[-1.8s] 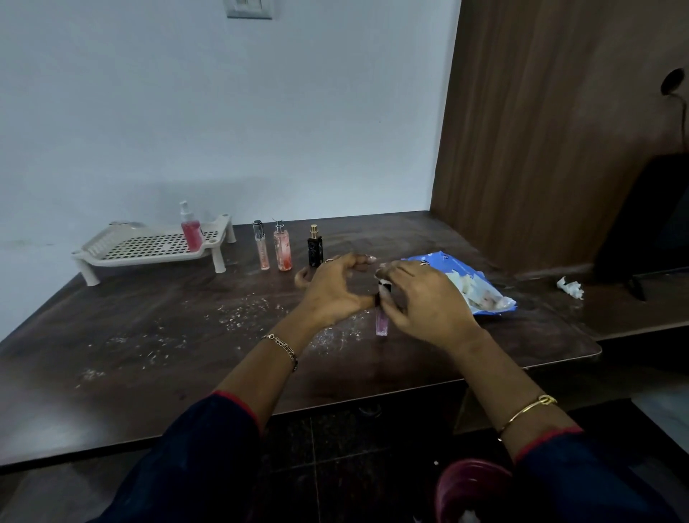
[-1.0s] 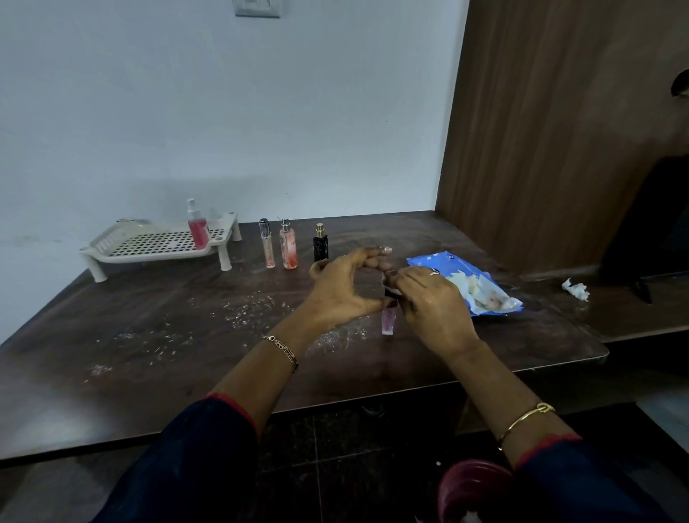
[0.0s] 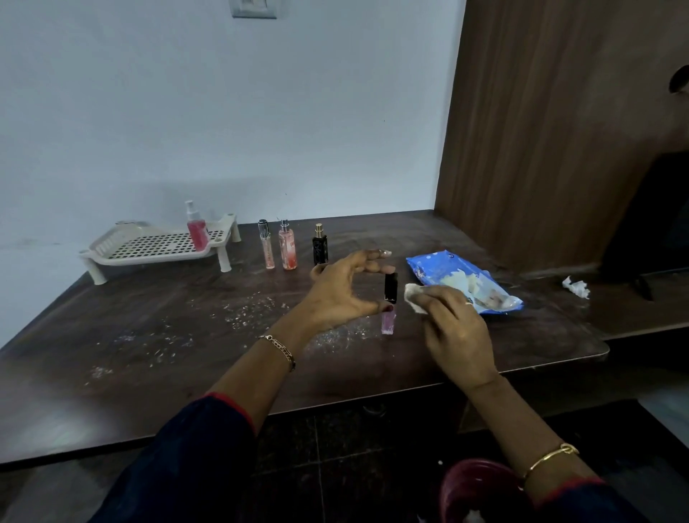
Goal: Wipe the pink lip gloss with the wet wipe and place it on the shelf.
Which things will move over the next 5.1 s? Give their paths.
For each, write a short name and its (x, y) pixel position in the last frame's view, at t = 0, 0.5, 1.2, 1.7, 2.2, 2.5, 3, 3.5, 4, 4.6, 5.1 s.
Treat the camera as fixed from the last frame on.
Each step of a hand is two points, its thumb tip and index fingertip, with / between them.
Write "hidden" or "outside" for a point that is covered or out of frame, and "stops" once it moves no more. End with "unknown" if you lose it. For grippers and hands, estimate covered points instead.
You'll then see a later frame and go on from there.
white wet wipe: (415, 297) (403, 289) (386, 310) (397, 306) (384, 307) (377, 310) (399, 309) (382, 303) (391, 324) (391, 332) (421, 308)
left hand: (400, 307)/(391, 252) (367, 298)/(385, 273) (365, 297)/(389, 264) (367, 297)/(390, 263) (368, 295)/(387, 263) (368, 297)/(389, 261) (364, 296)/(387, 263) (362, 297)/(389, 261) (360, 298)/(390, 262) (381, 291)/(393, 266) (389, 284)/(394, 269)
right hand: (433, 307)/(411, 288) (420, 299)/(406, 280) (400, 321)/(390, 306) (411, 310)/(414, 308) (392, 310)/(395, 304) (381, 313)/(382, 306) (408, 319)/(409, 308) (392, 311)/(395, 302) (404, 323)/(404, 315) (403, 331)/(398, 324) (429, 314)/(426, 304)

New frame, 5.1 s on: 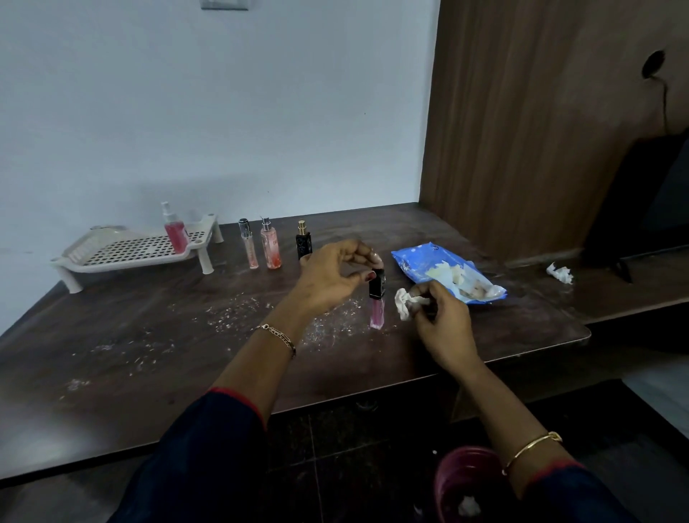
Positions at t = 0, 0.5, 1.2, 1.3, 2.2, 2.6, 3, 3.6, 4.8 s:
white wet wipe: (406, 302) (405, 287) (383, 301) (383, 315) (382, 324) (384, 325) (398, 293) (400, 298) (421, 316)
left hand: (371, 279)/(376, 264) (375, 275)/(391, 265) (371, 282)/(376, 272) (369, 282)/(378, 273) (383, 288)/(383, 282) (381, 278)/(378, 277) (382, 283)/(382, 280) (383, 281)/(379, 279) (384, 278)/(380, 277)
right hand: (414, 307)/(411, 298) (414, 286)/(410, 288) (389, 302)/(398, 309) (389, 313)/(397, 320) (388, 319)/(393, 322) (390, 315)/(399, 319) (399, 297)/(402, 290) (384, 299)/(398, 294) (428, 316)/(428, 314)

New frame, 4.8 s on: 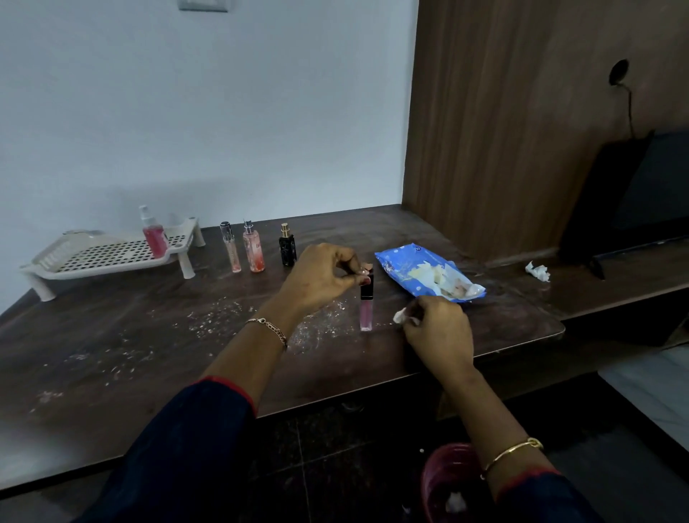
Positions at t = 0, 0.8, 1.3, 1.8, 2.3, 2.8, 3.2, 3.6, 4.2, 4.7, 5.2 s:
white wet wipe: (403, 316) (399, 295) (384, 274) (374, 313) (377, 286) (372, 289) (373, 297) (375, 299) (375, 295) (378, 279) (371, 321)
left hand: (366, 279)/(361, 278) (374, 267)/(369, 266) (369, 272)/(369, 265) (372, 268)/(367, 267) stops
right hand: (410, 316)/(409, 314) (403, 298)/(398, 290) (393, 277)/(388, 270) (386, 317)/(382, 317) (384, 289)/(385, 287) (380, 294)/(381, 295) (380, 298)/(379, 300) (383, 298)/(381, 295) (380, 296)/(382, 294) (381, 283)/(382, 276) (382, 318)/(382, 319)

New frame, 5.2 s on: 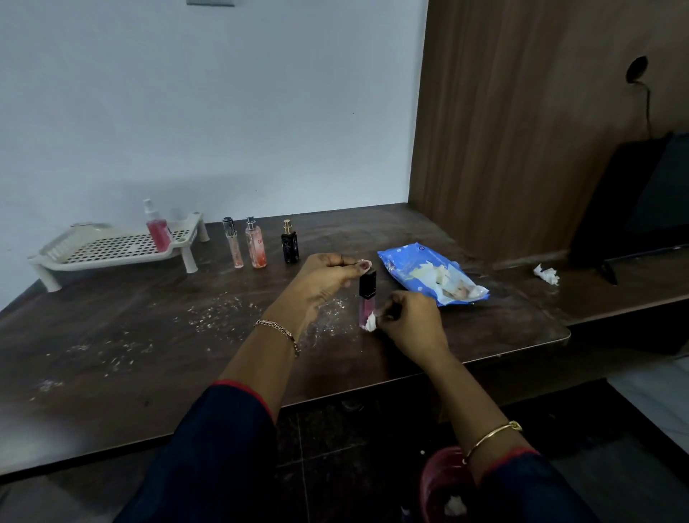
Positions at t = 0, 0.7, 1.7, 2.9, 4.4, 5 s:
white wet wipe: (371, 321) (370, 328) (370, 276) (363, 303) stops
left hand: (372, 264)/(367, 268) (365, 267)/(371, 262) (363, 275)/(361, 271) stops
right hand: (382, 318)/(383, 319) (377, 327)/(379, 327) (374, 279)/(369, 269) (364, 302)/(382, 310) (357, 302)/(374, 301) (360, 308)/(375, 299)

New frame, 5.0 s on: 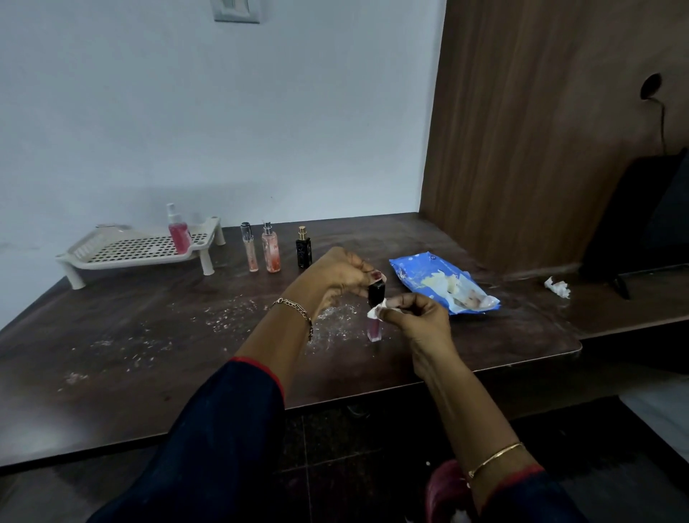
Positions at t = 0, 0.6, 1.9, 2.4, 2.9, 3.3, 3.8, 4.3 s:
white wet wipe: (379, 311) (395, 309) (381, 319) (378, 313) (391, 301) (389, 317) (382, 342) (395, 331)
right hand: (372, 313)/(387, 305) (391, 309)/(403, 305) (376, 320)/(394, 324) (373, 313)/(385, 312) (388, 303)/(394, 300) (394, 321)/(386, 313) (393, 344)/(378, 339) (399, 334)/(400, 329)

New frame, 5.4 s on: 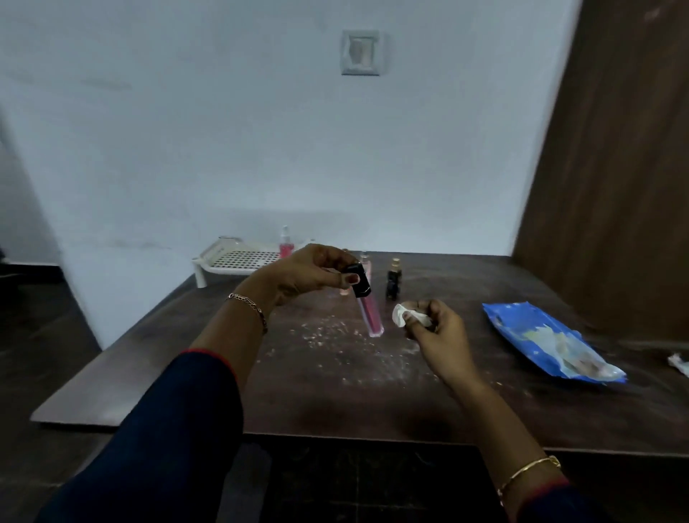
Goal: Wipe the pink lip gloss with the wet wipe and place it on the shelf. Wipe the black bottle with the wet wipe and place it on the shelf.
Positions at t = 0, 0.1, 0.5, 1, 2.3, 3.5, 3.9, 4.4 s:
pink lip gloss with black cap: (365, 300) (336, 293) (267, 259) (272, 246) (277, 251) stops
white wet wipe: (408, 316) (381, 304) (329, 273) (326, 280) (371, 290) (495, 342) (535, 373) (516, 383)
black bottle with gold sprayer: (394, 280) (394, 280) (394, 280) (394, 280) (394, 280) (447, 330) (501, 370) (499, 372)
left hand: (353, 283)/(358, 272) (325, 275)/(331, 263) (265, 243)/(267, 235) (274, 237)/(274, 228) (356, 219)/(352, 216) (447, 302)/(452, 294) (505, 343)/(516, 340) (511, 353)/(506, 345)
right hand: (405, 315)/(404, 309) (379, 302)/(378, 296) (328, 270)/(327, 263) (324, 279)/(324, 275) (372, 290)/(370, 286) (489, 341)/(489, 331) (528, 373)/(531, 365) (519, 384)/(523, 389)

